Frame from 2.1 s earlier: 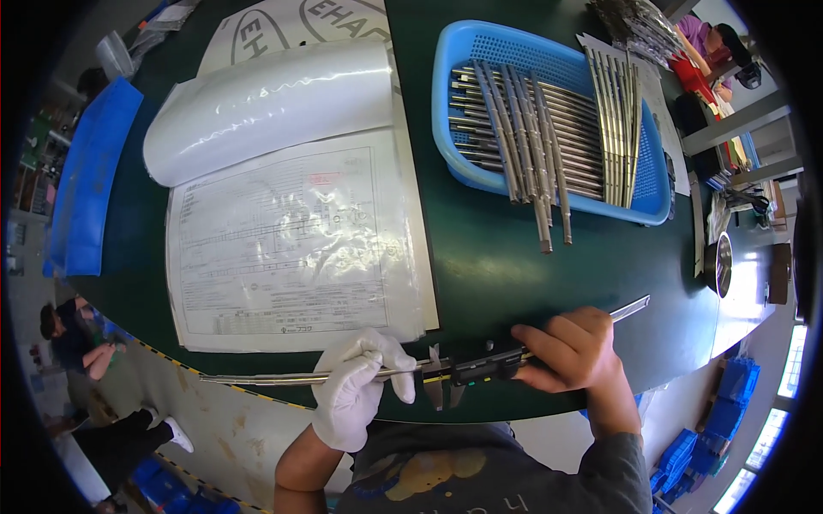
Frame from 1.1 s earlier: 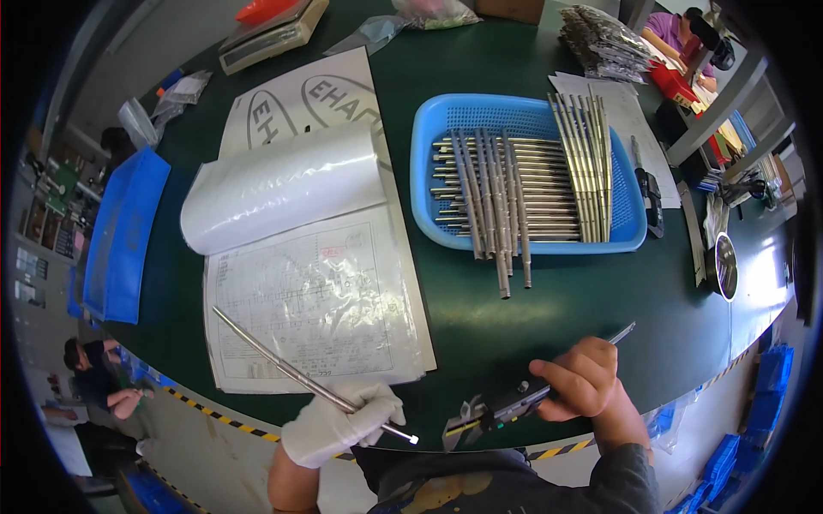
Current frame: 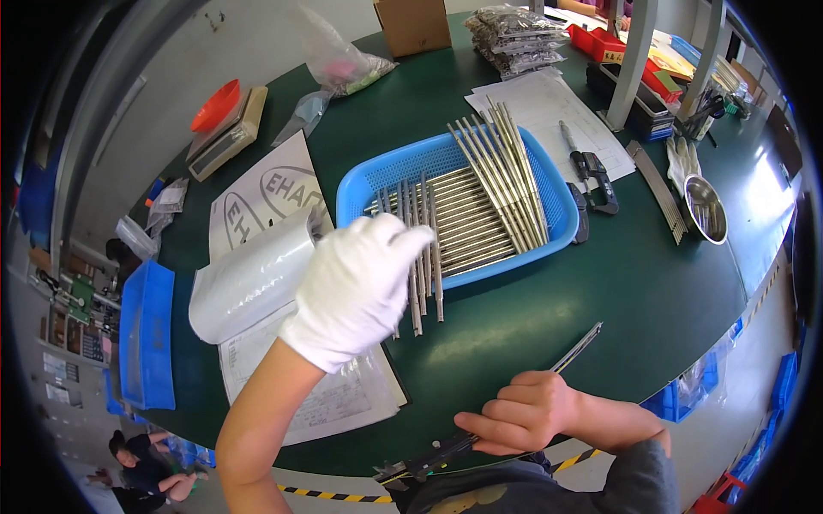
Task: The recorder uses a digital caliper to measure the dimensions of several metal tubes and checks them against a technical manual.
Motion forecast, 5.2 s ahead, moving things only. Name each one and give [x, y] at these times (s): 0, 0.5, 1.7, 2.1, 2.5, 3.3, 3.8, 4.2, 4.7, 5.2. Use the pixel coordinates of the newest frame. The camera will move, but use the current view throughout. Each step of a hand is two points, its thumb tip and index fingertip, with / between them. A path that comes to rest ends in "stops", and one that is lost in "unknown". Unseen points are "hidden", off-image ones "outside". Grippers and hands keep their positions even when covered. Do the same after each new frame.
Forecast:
digital caliper: [450, 450] [446, 449] [465, 420] [464, 404] [469, 404] stops
steel tube: [436, 254] [438, 240] [258, 349] [273, 369] [316, 426] [324, 429] [327, 434] stops
left hand: [395, 261]/[409, 241] [443, 312]/[451, 293] [290, 348]/[308, 358] [304, 363]/[330, 372] [341, 408]/[370, 403] [347, 410]/[384, 411] [351, 414]/[391, 416] [352, 416]/[390, 419] [351, 416]/[386, 418] [358, 419]/[392, 415]
right hand: [475, 434]/[465, 415] [472, 431]/[462, 416] [486, 415]/[477, 396] [487, 405]/[479, 380] [492, 407]/[473, 371] [496, 405]/[474, 370] [493, 408]/[478, 375] [489, 409]/[488, 381] stops

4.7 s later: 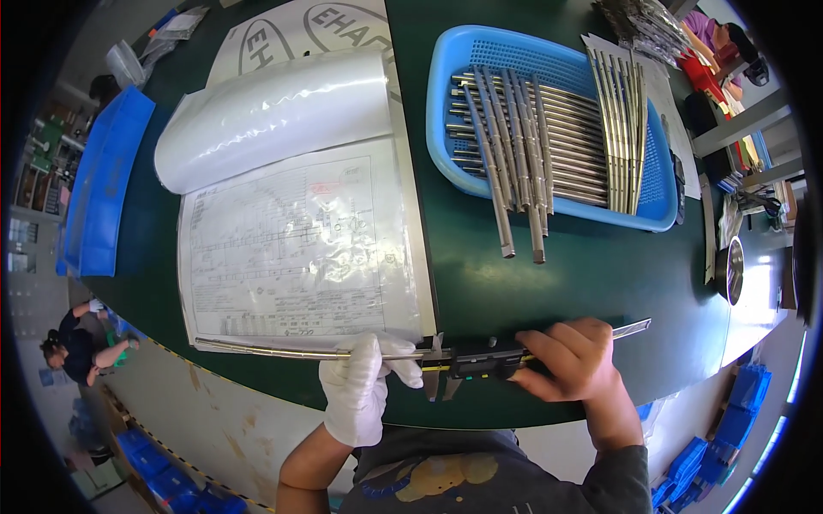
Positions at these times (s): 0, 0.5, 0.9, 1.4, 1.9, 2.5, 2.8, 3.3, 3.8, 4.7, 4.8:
digital caliper: [495, 364] [498, 359] [500, 358] [497, 362] [493, 361] [513, 357] [512, 359] [505, 365] [487, 369] [471, 383] [470, 383]
steel tube: [311, 355] [314, 355] [313, 350] [314, 354] [309, 354] [308, 374] [292, 375] [303, 374] [426, 173] [475, 156] [475, 156]
left hand: [359, 339]/[401, 349] [367, 344]/[409, 346] [366, 333]/[411, 346] [362, 337]/[407, 349] [357, 342]/[403, 345] [397, 344]/[405, 335] [382, 349]/[384, 340] [332, 343]/[345, 337] [462, 137]/[467, 130] [510, 116]/[515, 116] [514, 114]/[521, 114]
right hand: [516, 366]/[532, 337] [516, 367]/[526, 331] [520, 365]/[525, 326] [512, 369]/[528, 333] [508, 369]/[521, 331] [519, 367]/[542, 328] [517, 370]/[539, 331] [516, 370]/[534, 334] [501, 374]/[510, 344] [489, 383]/[499, 356] [488, 384]/[498, 357]

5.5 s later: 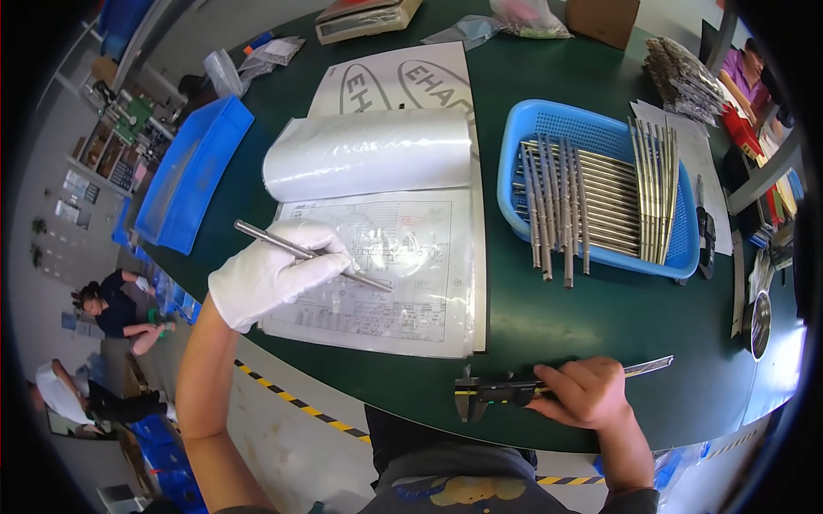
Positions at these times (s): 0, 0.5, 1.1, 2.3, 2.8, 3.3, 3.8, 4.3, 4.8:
digital caliper: [521, 389] [523, 390] [536, 372] [529, 382] stops
steel tube: [312, 256] [318, 246] [369, 328] [374, 344] [373, 344] [373, 349] stops
left hand: [341, 267]/[337, 268] [371, 253]/[379, 271] [401, 305]/[423, 323] [407, 322]/[436, 351] [408, 324]/[437, 352] [408, 330]/[444, 358] [407, 331]/[446, 362] [409, 335]/[446, 361] [414, 333]/[447, 362]
right hand: [532, 399]/[544, 371] [534, 399]/[546, 371] [549, 387]/[560, 352] [546, 393]/[552, 355] [554, 394]/[553, 350] [548, 393]/[553, 350] [547, 392]/[554, 361] stops

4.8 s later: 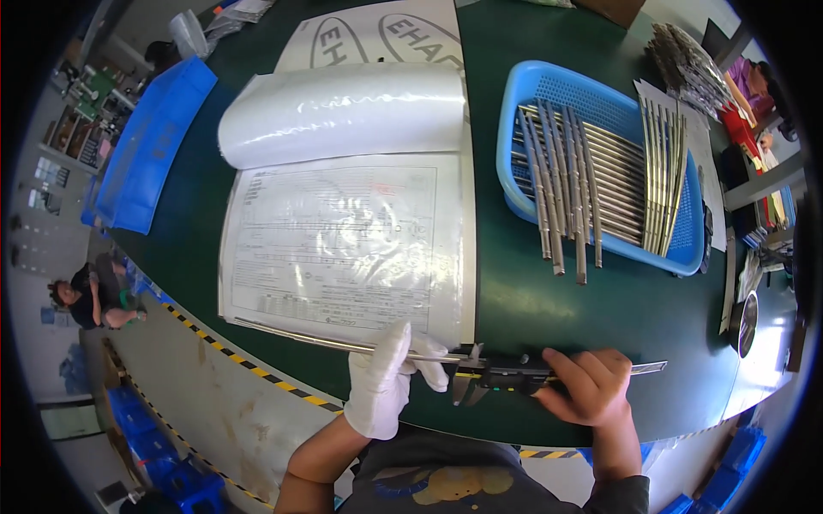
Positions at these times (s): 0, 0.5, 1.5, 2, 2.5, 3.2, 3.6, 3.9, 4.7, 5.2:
digital caliper: [522, 378] [522, 383] [492, 391] [488, 396] [490, 394] [517, 382] [524, 349] [521, 355] [528, 363] [528, 367]
steel tube: [345, 346] [268, 252] [521, 162] stops
steel tube: [594, 191] [594, 191] [594, 191] [590, 180] [575, 178] [310, 93] [278, 255] [271, 267] [354, 310] [350, 328]
left hand: [394, 321]/[432, 352] [346, 261]/[368, 305] [562, 173]/[580, 157] [570, 215]/[567, 207] [564, 169]/[568, 180] [367, 101]/[370, 127] [335, 251]/[331, 261] [349, 252]/[349, 278] [372, 269]/[410, 313] [380, 291]/[424, 334]
right hand: [539, 383]/[551, 352] [537, 385]/[553, 355] [513, 395]/[527, 370] [511, 398]/[522, 374] [511, 397]/[522, 372] [528, 395]/[552, 369] [532, 371]/[573, 357] [527, 377]/[574, 359] [542, 377]/[557, 350] [542, 379]/[555, 349]

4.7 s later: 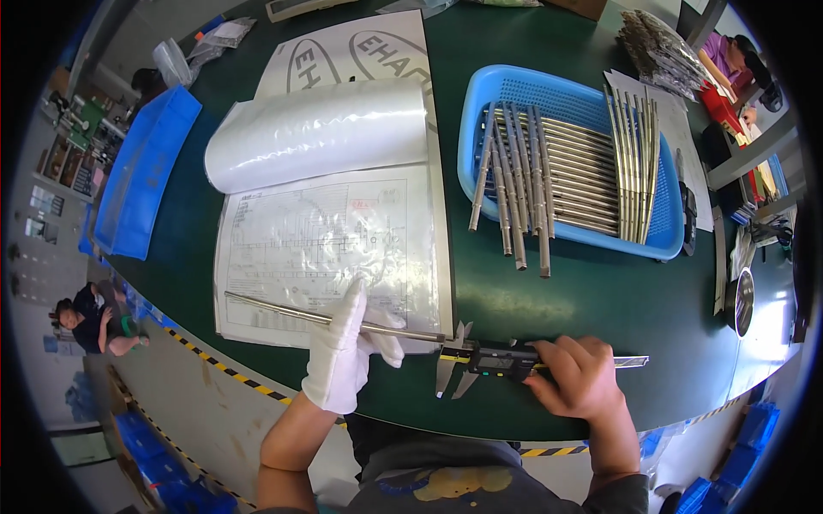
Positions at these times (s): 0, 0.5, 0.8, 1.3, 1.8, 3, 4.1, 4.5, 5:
digital caliper: [512, 362] [512, 367] [514, 372] [515, 377] [510, 377] [518, 380] [516, 381] stops
steel tube: [334, 321] [332, 339] [337, 351] [340, 358] [340, 352] [332, 370] [340, 377] [343, 376] [334, 370]
left hand: [349, 282]/[390, 322] [358, 302]/[404, 341] [366, 316]/[409, 359] [383, 329]/[404, 358] [363, 319]/[403, 363] [341, 343]/[388, 371] [351, 351]/[397, 382] [359, 349]/[393, 388] [356, 342]/[393, 376]

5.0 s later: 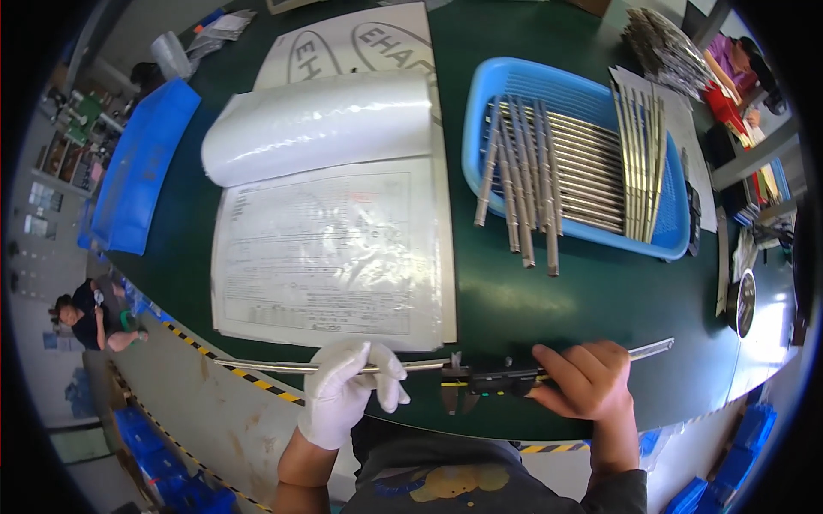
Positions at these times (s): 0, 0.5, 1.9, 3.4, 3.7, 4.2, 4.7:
digital caliper: [513, 380] [517, 362] hidden [552, 380] [556, 373] [560, 331] [517, 357]
steel tube: [332, 369] [314, 379] [307, 355] [315, 356] [325, 354] [313, 367] [319, 373]
left hand: [354, 340]/[392, 375] [330, 356]/[365, 373] [298, 335]/[330, 340] [354, 360]/[342, 360] [370, 359]/[356, 358] [364, 375]/[344, 373] [377, 387]/[354, 382]

